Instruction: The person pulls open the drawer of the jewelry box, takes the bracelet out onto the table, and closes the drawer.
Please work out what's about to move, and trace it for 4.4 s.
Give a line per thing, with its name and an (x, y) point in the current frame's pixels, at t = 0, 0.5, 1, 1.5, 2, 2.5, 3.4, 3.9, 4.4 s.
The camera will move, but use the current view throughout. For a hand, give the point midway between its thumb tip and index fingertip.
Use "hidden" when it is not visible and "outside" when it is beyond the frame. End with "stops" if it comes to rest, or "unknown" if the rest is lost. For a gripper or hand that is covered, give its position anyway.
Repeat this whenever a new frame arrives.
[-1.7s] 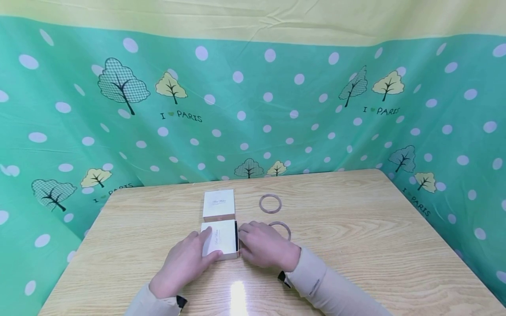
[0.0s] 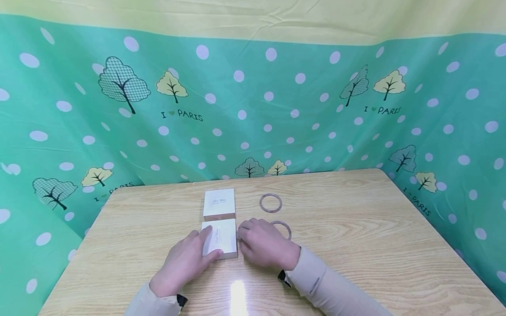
left hand: (212, 241) (209, 240) (207, 252) (204, 251) (205, 251) (206, 251) (203, 255) stops
right hand: (237, 242) (229, 231) (228, 240) (229, 242) stops

